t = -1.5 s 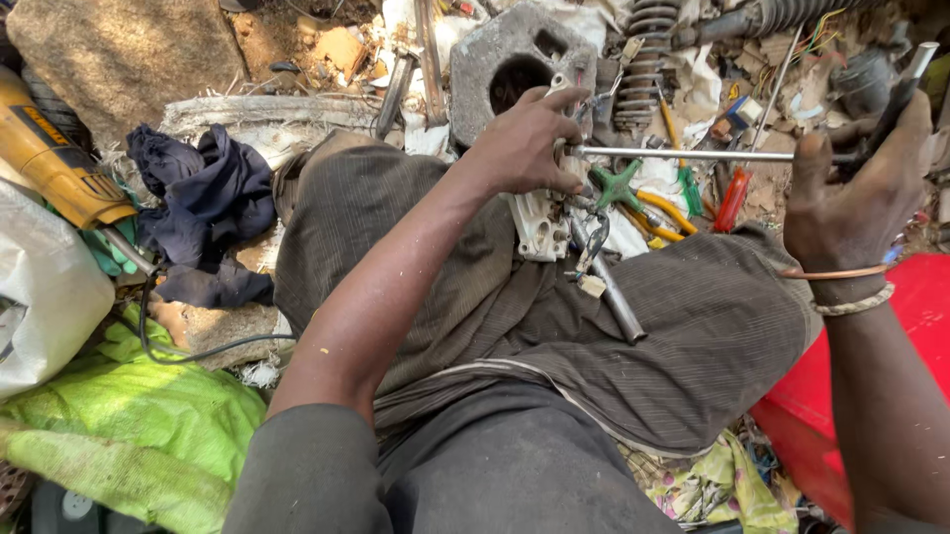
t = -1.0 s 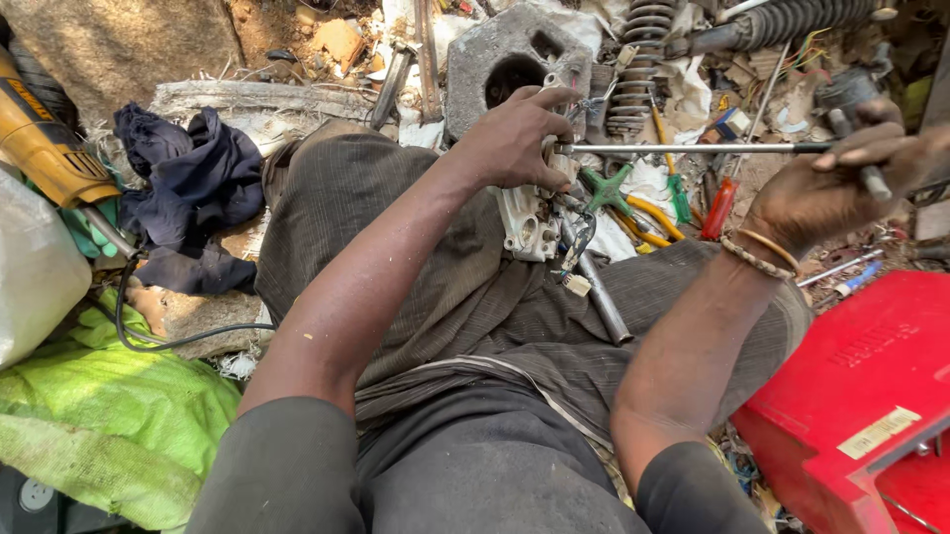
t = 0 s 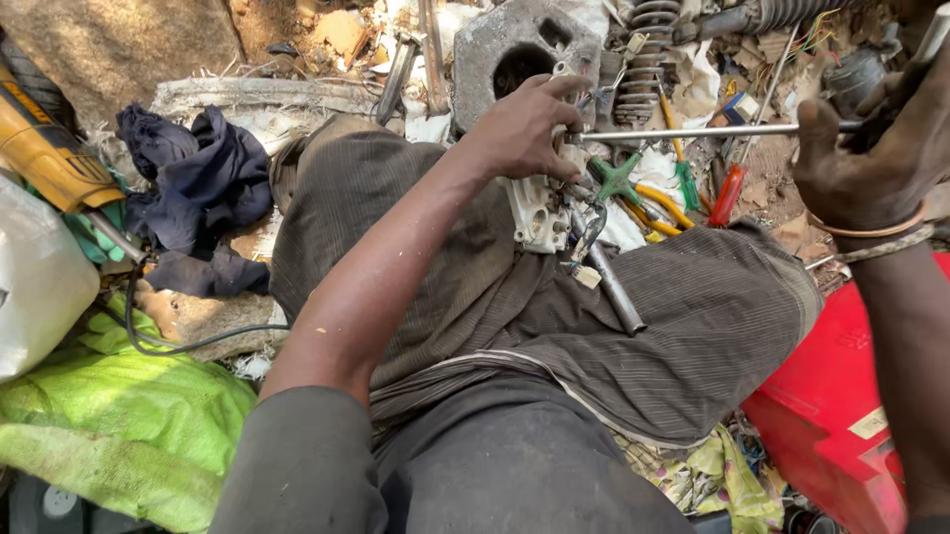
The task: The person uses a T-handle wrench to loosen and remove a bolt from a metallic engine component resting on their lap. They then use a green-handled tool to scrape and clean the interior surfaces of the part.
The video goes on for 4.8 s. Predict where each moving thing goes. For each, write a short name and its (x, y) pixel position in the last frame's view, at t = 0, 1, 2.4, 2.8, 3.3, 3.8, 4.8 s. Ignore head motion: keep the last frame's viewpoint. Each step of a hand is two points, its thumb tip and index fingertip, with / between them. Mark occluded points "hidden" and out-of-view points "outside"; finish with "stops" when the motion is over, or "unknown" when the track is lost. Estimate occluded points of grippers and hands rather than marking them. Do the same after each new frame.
long steel T-handle wrench: (735, 131) (742, 130) (743, 114) (746, 144) (745, 152) (753, 125) (749, 132)
right hand: (799, 117)/(943, 34) (850, 75)/(870, 69) (833, 84)/(855, 56) (918, 176)/(893, 171) (847, 128)/(833, 144) (924, 91)/(877, 86) (852, 80)/(841, 94)

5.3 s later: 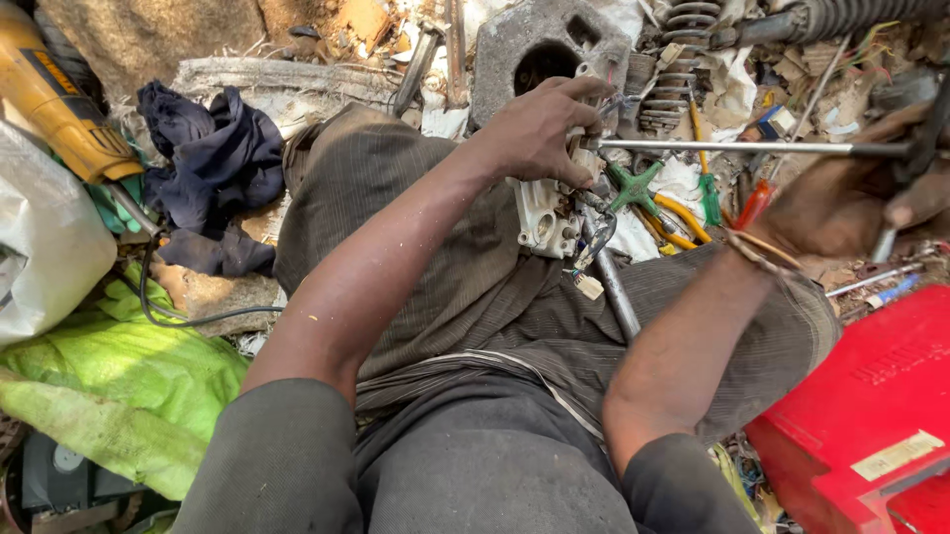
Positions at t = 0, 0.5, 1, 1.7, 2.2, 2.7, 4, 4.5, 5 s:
long steel T-handle wrench: (772, 147) (752, 154) (746, 143) (739, 169) (745, 138) (735, 174) (715, 196) (721, 169) (725, 165)
silver metal clamp assembly with wires and tube: (557, 185) (553, 185) (540, 184) (554, 190) (544, 185) (544, 189) (540, 199) (531, 186) (536, 190)
left hand: (576, 191)/(582, 144) (580, 183)/(596, 129) (575, 190)/(587, 139) (582, 188)/(586, 138) (578, 193)/(589, 133) (571, 189)/(583, 137) (556, 197)/(569, 140) (550, 185)/(559, 144) (553, 190)/(560, 150)
right hand: outside (916, 104)/(874, 122) (942, 163)/(886, 161) (836, 148)/(838, 154) (830, 165)/outside (795, 174)/(785, 163) (760, 169)/(871, 86) (773, 204)/(752, 169) (808, 165)/(855, 81)

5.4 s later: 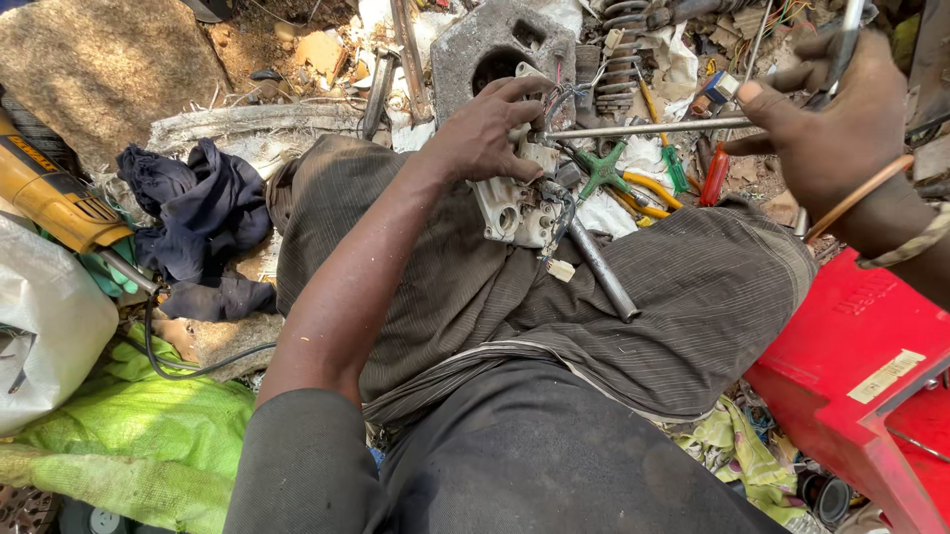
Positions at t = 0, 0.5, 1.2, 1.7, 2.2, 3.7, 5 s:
long steel T-handle wrench: (698, 125) (666, 154) (697, 100) (690, 90) (695, 108) (689, 115) (708, 78)
silver metal clamp assembly with wires and tube: (521, 181) (516, 179) (517, 172) (520, 176) (520, 174) (526, 166) (531, 161)
left hand: (539, 176)/(531, 137) (536, 177)/(533, 135) (538, 174)/(532, 131) (538, 175)/(538, 131) (537, 173)/(538, 132) (541, 170)/(543, 121) (550, 163)/(549, 113)
right hand: (754, 96)/(811, 48) (728, 194)/(666, 164) (767, 93)/(810, 10) (729, 99)/(794, 37) (818, 77)/(890, 9) (873, 37)/(837, 56) (791, 61)/(880, 5)

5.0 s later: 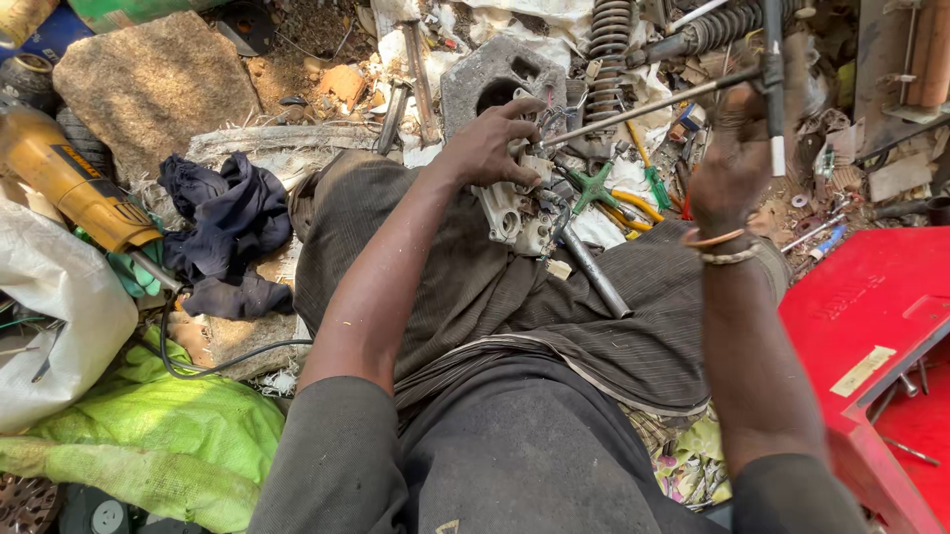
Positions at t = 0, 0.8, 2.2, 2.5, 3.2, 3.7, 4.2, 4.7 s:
long steel T-handle wrench: (668, 101) (666, 137) (704, 182) stops
silver metal clamp assembly with wires and tube: (521, 185) (515, 186) (518, 179) (515, 180) (512, 174) (505, 170) (501, 134) (505, 115)
small cylindrical ignition lock: hidden hidden (538, 175) (536, 176) (645, 158) hidden hidden hidden
left hand: (538, 186)/(536, 144) (540, 189)/(535, 150) (265, 278)/(255, 264) outside (519, 197)/(467, 143) (497, 173)/(460, 142) (468, 141)/(443, 115) (489, 137)/(454, 104)
right hand: (732, 83)/(795, 39) (684, 133)/(718, 106) (518, 201)/(542, 157) (522, 193)/(541, 155) (666, 169)/(666, 154) (537, 204)/(549, 186) (561, 164)/(563, 147) (555, 142)/(582, 123)

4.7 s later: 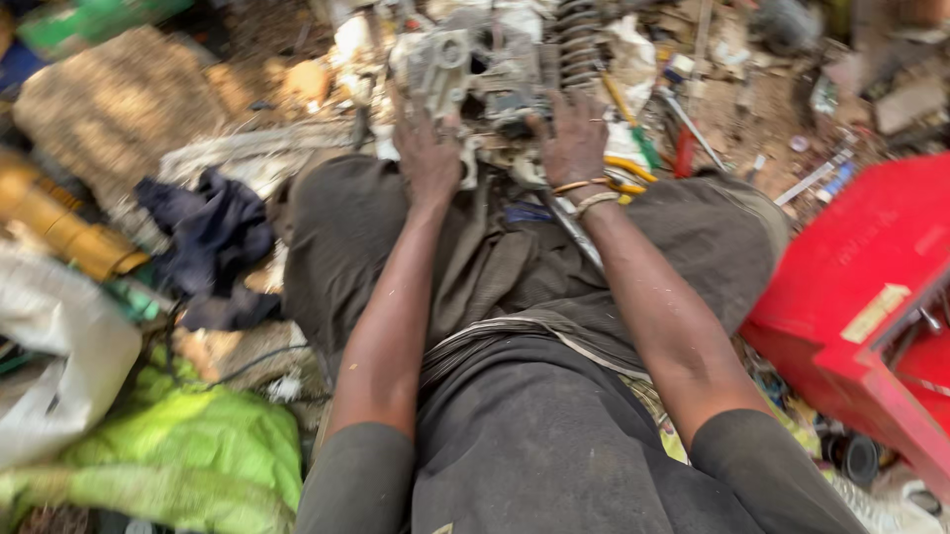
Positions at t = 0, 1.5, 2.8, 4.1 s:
silver metal clamp assembly with wires and tube: (468, 96) (468, 116) (449, 96) (453, 109)
green three-way socket wrench: hidden (618, 121) (510, 135) (456, 64)
left hand: (455, 121)/(415, 91) (516, 187)/(432, 120) (448, 124)/(454, 101) (436, 123)/(409, 119)
right hand: (522, 118)/(548, 95) (625, 104)/(611, 123) (559, 127)/(505, 127) (465, 74)/(487, 71)

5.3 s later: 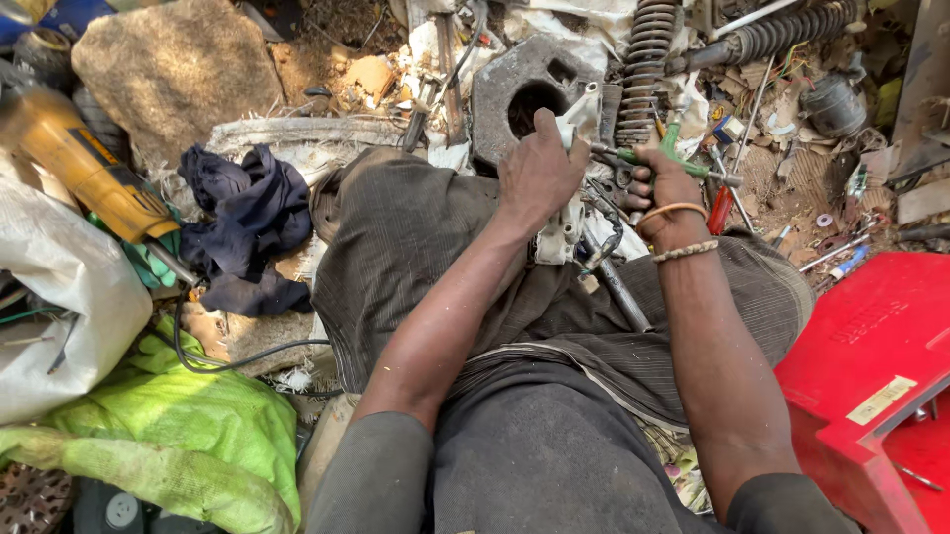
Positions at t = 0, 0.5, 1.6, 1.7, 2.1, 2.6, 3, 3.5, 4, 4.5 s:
silver metal clamp assembly with wires and tube: (570, 178) (572, 171) (543, 199) stops
green three-way socket wrench: (667, 154) (664, 143) (646, 152) (647, 148) (646, 161) (652, 144) (661, 158) (613, 147) (585, 123) (571, 122)
right hand: (638, 141)/(640, 149) (631, 146)/(634, 158) (624, 142)/(627, 163) (625, 142)/(629, 164) (619, 141)/(624, 165) (633, 132)/(626, 156) (638, 150)/(640, 168) (583, 126)/(598, 133) (551, 127)/(577, 132) (538, 134)/(556, 124)

